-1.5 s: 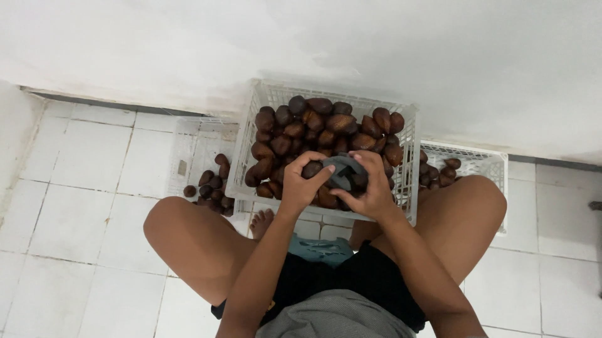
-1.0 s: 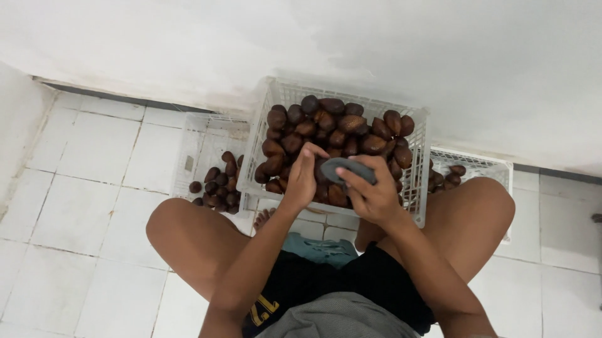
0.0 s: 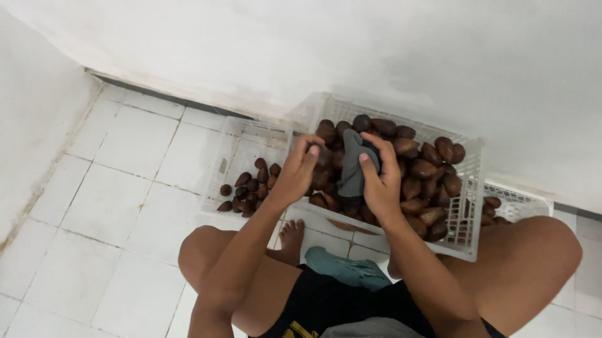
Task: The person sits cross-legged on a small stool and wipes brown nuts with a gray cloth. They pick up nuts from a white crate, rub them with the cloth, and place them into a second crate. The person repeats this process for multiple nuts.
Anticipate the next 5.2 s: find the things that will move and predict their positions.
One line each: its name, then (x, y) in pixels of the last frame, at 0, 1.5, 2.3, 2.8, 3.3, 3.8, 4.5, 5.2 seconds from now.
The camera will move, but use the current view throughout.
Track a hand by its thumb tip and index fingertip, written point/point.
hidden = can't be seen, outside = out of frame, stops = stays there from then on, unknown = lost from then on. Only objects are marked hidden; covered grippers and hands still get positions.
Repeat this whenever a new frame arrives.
gray cloth: (355, 163) (251, 208) (246, 192) (257, 151) (354, 182) (402, 195) (438, 192) (443, 191)
brown nut: (324, 158) hidden (273, 146) stops
left hand: (311, 145)/(321, 141) (126, 121)/(150, 115) (169, 115)/(179, 112) (241, 134)/(249, 132) (366, 147)/(331, 142) (386, 162)/(392, 161) (413, 169)/(419, 159) (432, 199)/(432, 182)
right hand: (366, 154)/(363, 134) (244, 190)/(269, 194) (242, 170)/(250, 174) (240, 161)/(275, 131) (388, 164)/(395, 162) (447, 177)/(450, 176) (464, 181)/(471, 168) (476, 177)/(482, 169)

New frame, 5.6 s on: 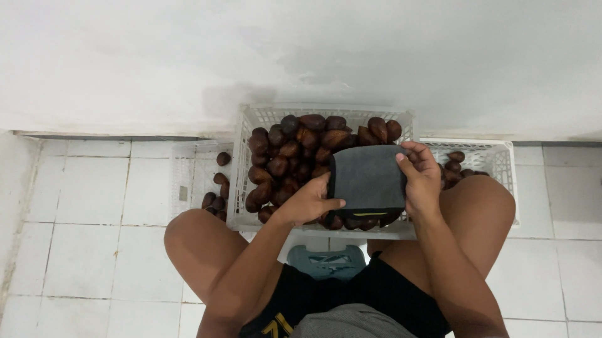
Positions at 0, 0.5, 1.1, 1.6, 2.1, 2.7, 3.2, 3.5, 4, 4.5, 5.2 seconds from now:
gray cloth: (368, 180) (353, 178) (353, 175) (345, 171) (339, 169) (345, 176) (340, 178) (335, 174) (331, 169) (328, 172) (344, 174)
left hand: (343, 202)/(350, 177) (337, 178)/(345, 170) (338, 175)/(338, 160) (330, 178)/(323, 157) (336, 177)/(313, 152) (347, 174)/(329, 157) (335, 169)/(328, 155) (327, 164)/(319, 150) (321, 161)/(313, 146) (324, 163)/(322, 151) (311, 179)/(334, 152)
right hand: (401, 155)/(406, 145) (377, 165)/(379, 148) (371, 165)/(385, 150) (355, 176)/(375, 146) (334, 193)/(353, 155) (357, 175)/(365, 153) (352, 181)/(360, 158) (350, 180)/(361, 154) (353, 175)/(360, 152) (319, 231)/(331, 171) (336, 198)/(346, 149)

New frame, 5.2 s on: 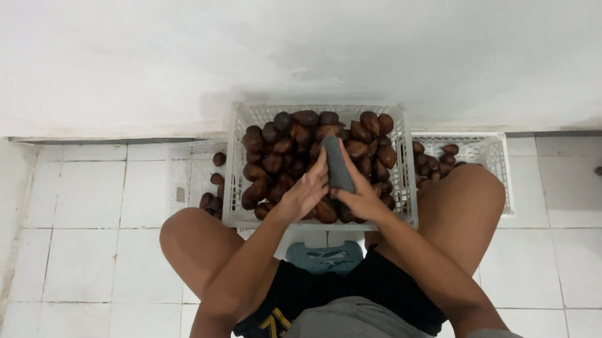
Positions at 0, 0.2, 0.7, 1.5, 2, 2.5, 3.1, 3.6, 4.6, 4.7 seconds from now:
gray cloth: (338, 166) (355, 154) (395, 139) (406, 134) (405, 136) (400, 133) (398, 135) stops
left hand: (304, 171)/(327, 145) (302, 157)/(341, 151) (311, 151)/(320, 150) (276, 148)/(276, 142) (273, 158)/(268, 155) (283, 150)/(277, 147) (278, 136)/(280, 140) (255, 127)/(258, 131) (273, 143)/(262, 126) (274, 142)/(261, 125)
right hand: (331, 191)/(340, 142) (363, 172)/(365, 138) (405, 155)/(409, 133) (419, 150)/(429, 129) (418, 146)/(429, 129) (414, 146)/(422, 121) (412, 147)/(420, 122) (409, 148)/(418, 120) (405, 145)/(416, 114) (406, 145)/(418, 114)

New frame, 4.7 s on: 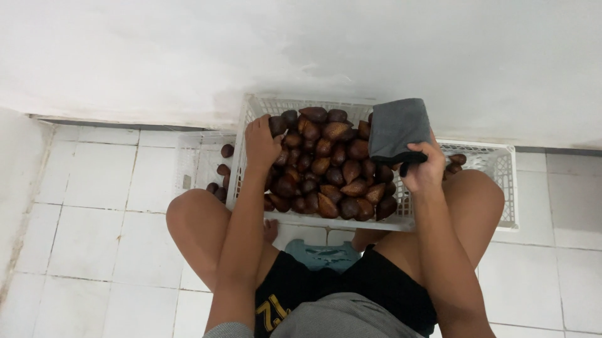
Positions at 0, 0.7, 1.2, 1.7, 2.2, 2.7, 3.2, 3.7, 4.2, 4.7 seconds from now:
gray cloth: (399, 131) (360, 152) (346, 157) (352, 163) (367, 155) (350, 159) (343, 163) (350, 160) (351, 168) (339, 164)
brown nut: hidden (316, 154) (338, 167) (335, 164) (333, 160) (335, 165) (330, 168) (329, 160) (343, 171) (322, 172)
left hand: (281, 134)/(269, 116) (319, 167)/(314, 137) (338, 176)/(343, 156) (341, 176)/(329, 149) (331, 165)/(331, 144) (332, 167)/(333, 149) (339, 172)/(336, 155) (333, 168)/(321, 155) (340, 179)/(342, 166) (335, 174)/(331, 163)
right hand: (410, 142)/(424, 113) (357, 174)/(379, 134) (359, 152)/(354, 142) (353, 172)/(353, 147) (380, 158)/(383, 132) (356, 159)/(352, 136) (338, 175)/(341, 148) (353, 173)/(353, 144) (361, 145)/(352, 152) (336, 185)/(336, 156)

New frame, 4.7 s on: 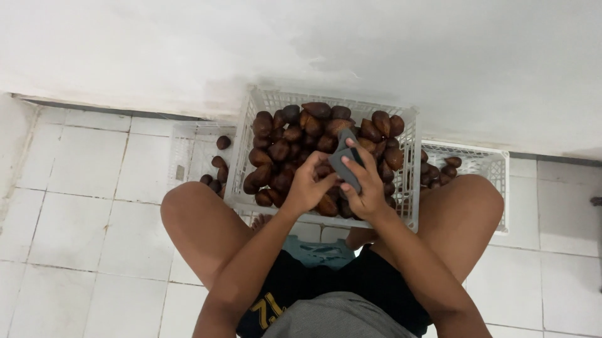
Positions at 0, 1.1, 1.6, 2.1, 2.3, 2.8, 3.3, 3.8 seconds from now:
gray cloth: (345, 163) (352, 161) (345, 167) (352, 169) (353, 162) (342, 166) (363, 161) (342, 160)
brown nut: (326, 171) (338, 162) (334, 170) (347, 161) (340, 163) (330, 166) (350, 159) (331, 167)
left hand: (339, 173)/(336, 162) (341, 173)/(336, 149) (338, 175)/(339, 159) (343, 176)/(340, 149) (329, 159)/(328, 157) (341, 169)/(335, 157) (334, 156)/(338, 163) (334, 162)/(337, 154)
right hand: (341, 184)/(342, 155) (352, 163)/(352, 140) (356, 153)/(345, 142) (366, 147)/(361, 137) (359, 161)/(361, 139) (353, 162)/(348, 143) (359, 161)/(370, 136) (335, 172)/(340, 148)

